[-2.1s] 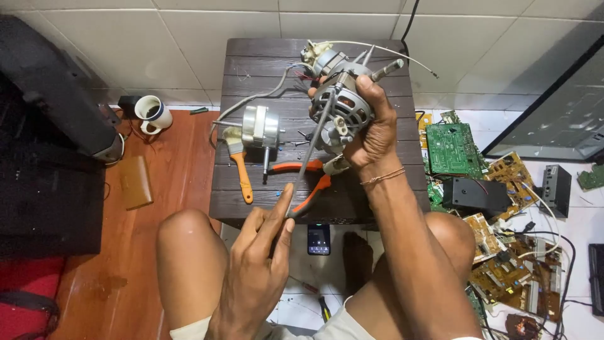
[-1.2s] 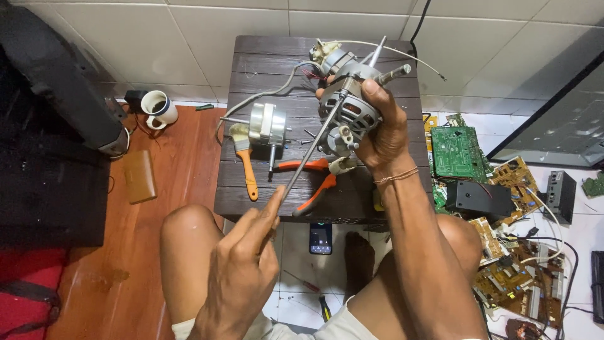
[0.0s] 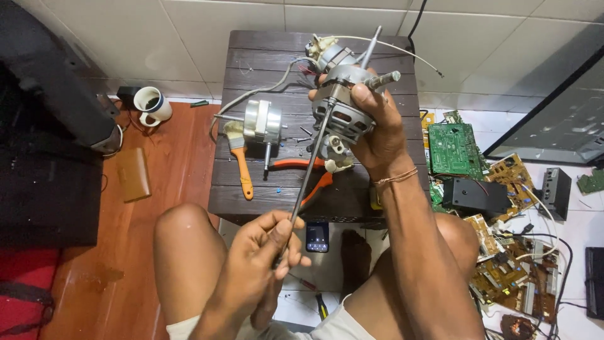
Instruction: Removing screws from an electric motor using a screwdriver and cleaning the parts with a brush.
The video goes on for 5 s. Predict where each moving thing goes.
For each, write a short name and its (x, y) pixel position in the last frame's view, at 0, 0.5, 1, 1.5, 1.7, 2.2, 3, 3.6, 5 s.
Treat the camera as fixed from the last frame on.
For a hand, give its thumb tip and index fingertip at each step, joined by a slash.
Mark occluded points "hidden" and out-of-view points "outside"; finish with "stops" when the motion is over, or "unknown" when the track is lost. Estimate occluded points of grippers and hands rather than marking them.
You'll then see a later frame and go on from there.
vented electric motor with gearbox: (343, 113) (339, 115) (336, 117) (337, 117) (337, 118) (338, 116) (329, 121) (334, 113) (329, 119)
long wooden-handled screwdriver: (299, 200) (293, 195) (298, 194) (299, 192) (299, 194) (258, 157) (269, 100) (294, 135) (304, 143)
metal motor end cover with mounting pin: (353, 76) (347, 76) (344, 78) (343, 79) (342, 80) (345, 80) (341, 91) (346, 77) (342, 85)
left hand: (286, 223)/(302, 227) (293, 222)/(298, 213) (302, 218)/(302, 211) (296, 212)/(294, 199) (297, 208)/(308, 216) (305, 165)/(303, 159) (305, 123)/(305, 119) (360, 150)/(300, 125) (337, 140)/(308, 122)
right hand: (359, 92)/(336, 68) (353, 92)/(330, 72) (352, 95)/(335, 75) (351, 96)/(335, 75) (350, 97)/(334, 76) (349, 87)/(336, 76) (329, 101)/(331, 75) (347, 80)/(329, 79) (349, 92)/(337, 77)

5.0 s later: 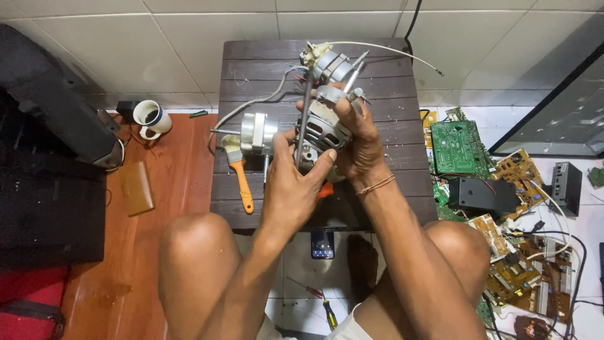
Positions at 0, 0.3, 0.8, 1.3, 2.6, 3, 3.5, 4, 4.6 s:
vented electric motor with gearbox: (323, 130) (335, 119) (345, 114) (340, 121) (339, 126) (339, 126) stops
long wooden-handled screwdriver: (299, 156) (291, 169) (288, 234) (285, 273) (282, 224) (277, 223) (277, 224) (272, 222) (267, 226)
metal motor end cover with mounting pin: (335, 95) (351, 84) (358, 80) (354, 86) (349, 89) (348, 90) (345, 89) stops
long motor housing screw: hidden hidden hidden (331, 107) (331, 107) (331, 107) (322, 109) stops
left hand: (331, 152)/(302, 134) (307, 162)/(299, 152) unknown
right hand: (341, 103)/(330, 86) (366, 91)/(331, 82) (382, 84)/(326, 79) (384, 93)/(325, 79) (374, 96)/(317, 85) (369, 98)/(317, 88) (364, 97)/(317, 88) (358, 100)/(316, 91) (359, 99)/(314, 92)

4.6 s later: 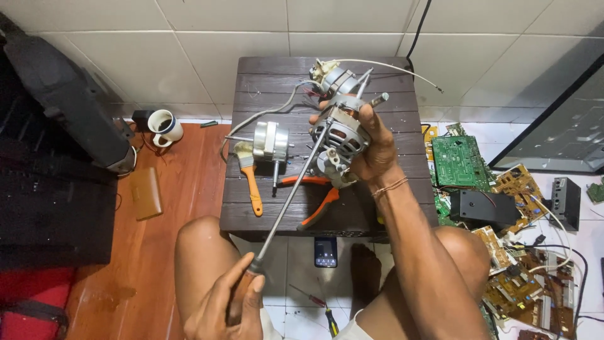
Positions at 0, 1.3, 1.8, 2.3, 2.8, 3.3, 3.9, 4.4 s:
vented electric motor with gearbox: (343, 135) (348, 130) (352, 129) (352, 127) (346, 128) (364, 108) (367, 115) (349, 124)
long wooden-handled screwdriver: (276, 227) (290, 226) (293, 227) (263, 208) (307, 46) (310, 91) (312, 123) (296, 173)
metal motor end cover with mounting pin: (350, 103) (361, 95) (365, 94) (367, 93) (356, 93) (385, 81) (387, 89) (368, 100)
long motor housing screw: (331, 119) (340, 111) (342, 113) (341, 113) (334, 108) (323, 128) (314, 146) hidden
left hand: (259, 278)/(247, 261) (267, 283)/(263, 254) (281, 291)/(268, 255) (289, 266)/(279, 252) (335, 113)/(312, 106) (298, 151)/(287, 143) (307, 174)/(295, 169) (291, 201)/(281, 189)
right hand: (366, 109)/(324, 102) (381, 104)/(334, 94) (385, 105)/(338, 93) (387, 99)/(338, 92) (369, 99)/(344, 92) (397, 82)/(376, 82) (399, 88)/(379, 91) (380, 97)/(363, 103)

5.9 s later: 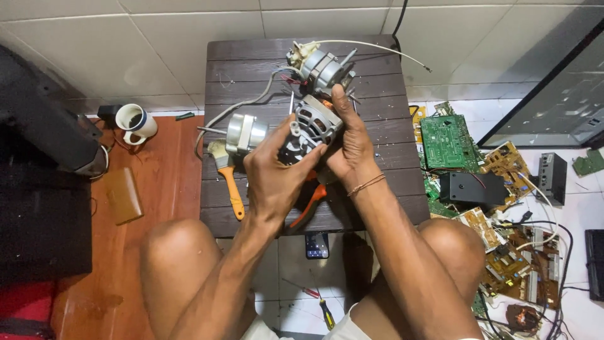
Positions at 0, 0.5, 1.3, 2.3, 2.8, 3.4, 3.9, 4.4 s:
vented electric motor with gearbox: (313, 124) (293, 123) (297, 147) (320, 136) (327, 134) (344, 121) (330, 126) (336, 117)
long wooden-handled screwdriver: (291, 106) (291, 106) (291, 106) (291, 106) (291, 106) (291, 106) (291, 106) (278, 170)
metal motor end cover with mounting pin: (333, 97) (328, 89) (324, 110) (312, 106) (312, 106) (312, 106) hidden hidden
left hand: (322, 147)/(296, 113) (289, 135)/(268, 117) (268, 162)/(271, 138) (326, 167)/(301, 127) (325, 167)/(304, 129) (285, 176)/(274, 147) (286, 219)/(266, 199) (271, 219)/(264, 200)
right hand: (338, 92)/(326, 91) (336, 85)/(330, 72) (324, 112)/(331, 99) (341, 113)/(317, 107) (353, 110)/(330, 108) (370, 95)/(351, 91) (353, 98)/(316, 84) (361, 90)/(322, 86)

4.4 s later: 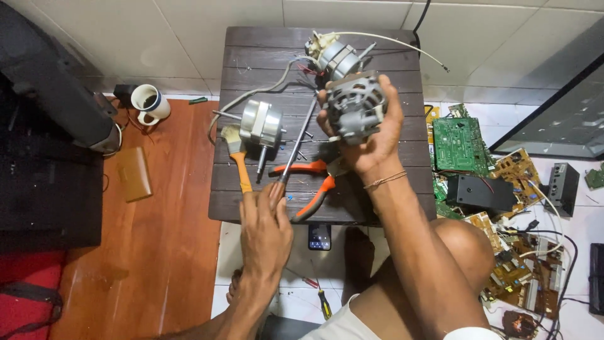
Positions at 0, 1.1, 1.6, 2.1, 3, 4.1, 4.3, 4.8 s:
vented electric motor with gearbox: (356, 106) (359, 95) (352, 106) (348, 106) (349, 112) (343, 107) (344, 111) (348, 106)
long wooden-handled screwdriver: (293, 156) (300, 229) (298, 223) (293, 224) (283, 220) (287, 231) (288, 231) (283, 225)
left hand: (282, 205)/(275, 186) (286, 278)/(271, 259) (287, 274)/(270, 249) (285, 276)/(268, 249) (265, 272)/(252, 244) (267, 275)/(284, 260) (252, 267)/(286, 259) (276, 285)/(259, 258)
right hand: (383, 79)/(344, 73) (380, 68)/(355, 61) (375, 80)/(343, 72) (372, 83)/(344, 75) (373, 85)/(346, 78) (367, 85)/(336, 71) (366, 84)/(336, 75) (379, 80)/(349, 71)

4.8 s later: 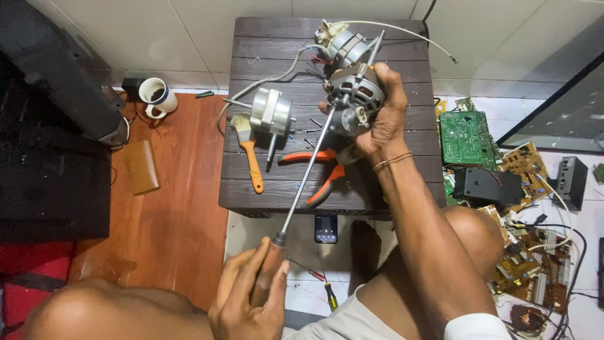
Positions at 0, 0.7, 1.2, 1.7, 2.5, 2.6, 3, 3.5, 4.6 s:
vented electric motor with gearbox: (355, 96) (349, 99) (374, 89) (362, 94) (359, 103) (358, 102) (364, 98) (359, 97) (345, 108)
long wooden-handled screwdriver: (293, 206) (305, 214) (309, 203) (280, 199) (304, 215) (305, 213) (317, 217) (324, 218) (304, 218)
left hand: (283, 274)/(266, 246) (300, 265)/(291, 242) (292, 259)/(285, 231) (261, 257)/(251, 227) (292, 272)/(282, 240) (293, 273)/(286, 240) (309, 281)/(302, 245) (307, 279)/(325, 252) (292, 282)/(288, 257)
right hand: (386, 69)/(356, 61) (369, 67)/(343, 61) (398, 59)/(369, 51) (389, 65)/(353, 57) (384, 73)/(359, 64) (384, 72)/(359, 65) (392, 70)/(372, 63) (388, 68)/(362, 61) (370, 76)/(346, 70)

